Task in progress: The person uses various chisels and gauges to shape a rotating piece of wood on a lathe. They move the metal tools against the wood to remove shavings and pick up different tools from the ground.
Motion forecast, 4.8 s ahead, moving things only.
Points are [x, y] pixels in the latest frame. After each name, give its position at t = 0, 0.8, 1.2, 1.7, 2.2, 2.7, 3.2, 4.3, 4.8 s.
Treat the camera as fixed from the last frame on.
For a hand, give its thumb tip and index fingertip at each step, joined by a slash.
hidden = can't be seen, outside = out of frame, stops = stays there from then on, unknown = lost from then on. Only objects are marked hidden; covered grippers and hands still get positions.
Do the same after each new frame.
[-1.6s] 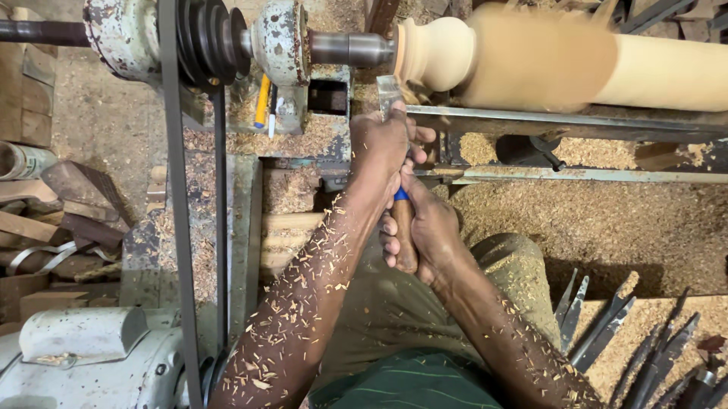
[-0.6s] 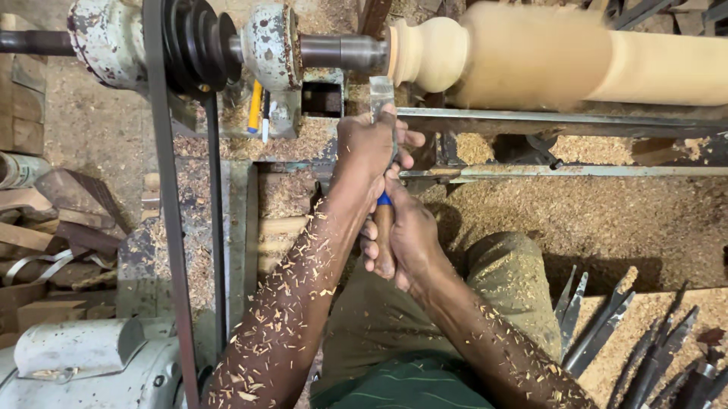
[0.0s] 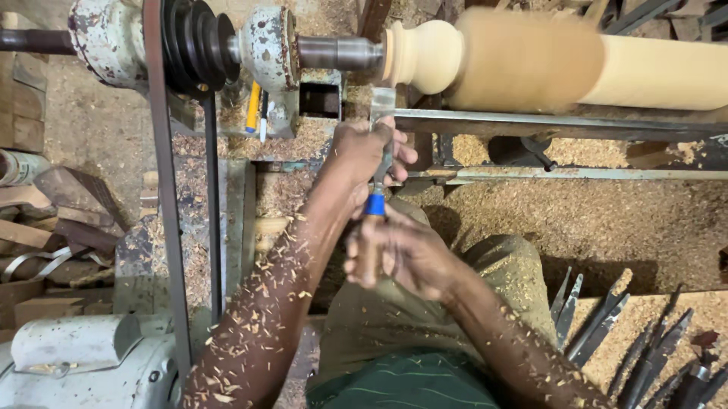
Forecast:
flat chisel with wooden handle and blue collar: [377, 191] [382, 188] [361, 183] [334, 168] [315, 153] [307, 142] [319, 156] [448, 152] [444, 160]
left hand: [389, 122]/[401, 139] [398, 113]/[404, 147] [390, 116]/[392, 149] [384, 117]/[375, 143] [382, 108]/[357, 148] [363, 115]/[351, 142] [381, 114]/[364, 147] [409, 103]/[421, 127] [407, 105]/[414, 130]
right hand: [373, 216]/[357, 215] [374, 243]/[355, 226] [340, 238]/[329, 212] [298, 212]/[300, 197] [268, 191]/[273, 174] [257, 174]/[264, 155] [275, 194]/[276, 185] [460, 176]/[443, 138] [449, 181]/[436, 142]

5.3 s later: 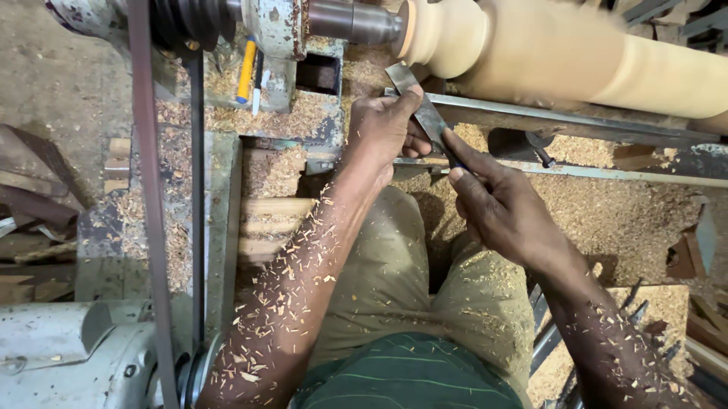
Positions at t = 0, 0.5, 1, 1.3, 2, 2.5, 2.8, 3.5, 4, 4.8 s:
flat chisel with wooden handle and blue collar: [448, 153] [437, 157] [422, 158] [418, 158] [408, 158] [409, 167] [405, 167] [396, 169] [567, 320] [560, 378]
long flat dark steel turning tool with pointed ends: [533, 300] [533, 300] [533, 300] [533, 300] [533, 300] [533, 300] [533, 300] [533, 300] [534, 309] [535, 318]
left hand: [418, 88]/[421, 114] [417, 89]/[420, 111] [415, 86]/[421, 113] [414, 87]/[418, 110] [409, 87]/[412, 111] [404, 87]/[406, 110] [399, 88]/[403, 106] [394, 90]/[395, 108] [451, 241]/[458, 233] [493, 272]/[494, 266]
right hand: [454, 178]/[444, 135] [441, 181]/[438, 139] [427, 184]/[430, 140] [421, 185]/[424, 139] [409, 183]/[418, 136] [409, 184]/[428, 137] [397, 184]/[420, 139] [382, 188]/[412, 138] [539, 329]/[548, 315] [512, 317]/[519, 317]

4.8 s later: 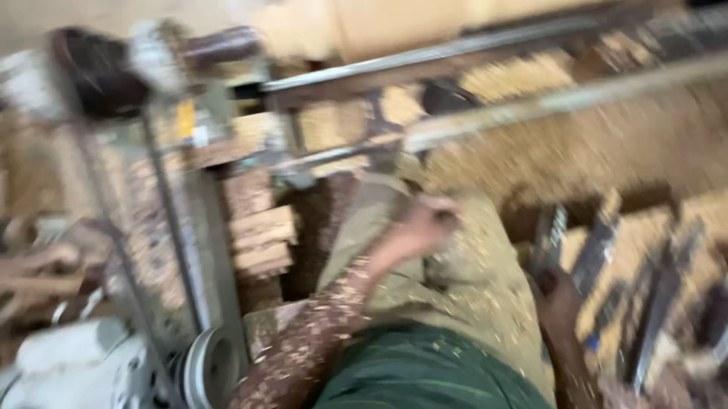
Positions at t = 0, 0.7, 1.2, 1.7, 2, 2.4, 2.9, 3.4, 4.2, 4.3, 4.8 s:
long flat dark steel turning tool with pointed ends: [548, 267] [335, 213] [308, 226] [301, 226] [305, 225] [303, 225] [290, 229] [273, 236] [262, 238] [260, 237] [254, 237]
left hand: [455, 224]/[458, 219] [320, 94]/[347, 106] [303, 77]/[317, 82] [306, 73]/[311, 74] [310, 72]/[313, 72] [309, 69]/[315, 73] [307, 69]/[313, 76] [307, 66]/[318, 75] [303, 66]/[313, 74] [302, 67]/[311, 74] [296, 68]/[302, 72]
right hand: [526, 273]/[538, 273] [398, 243]/[390, 182] [316, 234]/[329, 182] [305, 230]/[323, 178] [302, 225]/[319, 176] [298, 225]/[315, 175] [282, 229]/[303, 179] [253, 233]/[281, 177] [243, 237]/[270, 187] [242, 235]/[267, 188] [237, 232]/[270, 180]

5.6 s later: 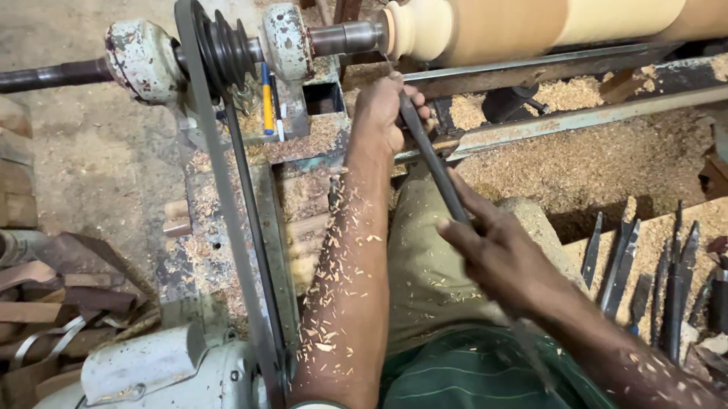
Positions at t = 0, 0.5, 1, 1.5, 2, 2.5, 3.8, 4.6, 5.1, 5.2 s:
long flat dark steel turning tool with pointed ends: [461, 218] [461, 208] [459, 211] [453, 211] [550, 182] [607, 210] [439, 222] [369, 218] [366, 212] [366, 211]
left hand: [397, 80]/[411, 89] [393, 72]/[422, 83] [397, 74]/[416, 81] [393, 69]/[416, 83] [468, 29]/[490, 31] [549, 97]/[582, 110] [409, 79]/[422, 90] [389, 69]/[395, 79] stops
right hand: [438, 226]/[449, 174] [467, 220]/[462, 175] [463, 218]/[460, 173] [456, 220]/[453, 173] [565, 202]/[547, 209] [627, 250]/[619, 261] [442, 173]/[420, 195] [376, 162]/[356, 172] stops

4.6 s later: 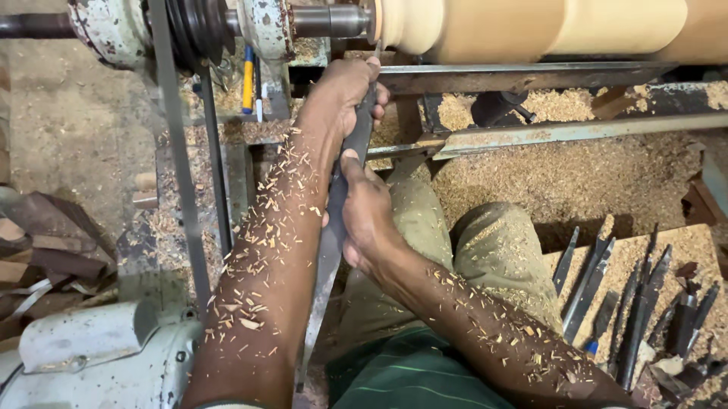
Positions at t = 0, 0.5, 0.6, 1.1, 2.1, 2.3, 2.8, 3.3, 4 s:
long flat dark steel turning tool with pointed ends: [339, 210] [337, 204] [337, 204] [336, 203] [462, 192] [469, 187] stops
left hand: [376, 59]/[382, 70] [376, 59]/[383, 72] [376, 58]/[384, 72] [376, 56]/[383, 71] [379, 64]/[415, 73] [386, 67]/[414, 81] [383, 56]/[404, 73] stops
right hand: [348, 154]/[327, 162] [346, 152]/[323, 162] [346, 151]/[323, 162] [347, 150]/[324, 156] [491, 235]/[478, 181] [499, 222]/[484, 174] [498, 207]/[482, 160] stops

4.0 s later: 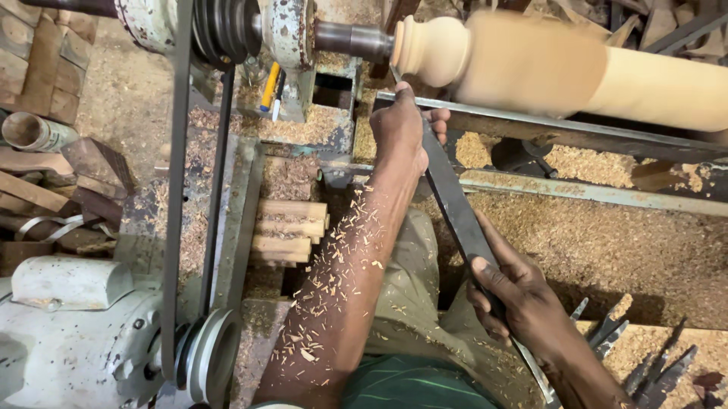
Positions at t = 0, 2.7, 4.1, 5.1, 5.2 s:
flat chisel with wooden handle and blue collar: hidden outside [373, 154] [381, 160] [398, 176]
long flat dark steel turning tool with pointed ends: [466, 231] [605, 377] stops
right hand: [470, 260]/[471, 206] [582, 408]/outside [383, 171]/[400, 131] [394, 180]/[409, 146] [407, 193]/[422, 157]

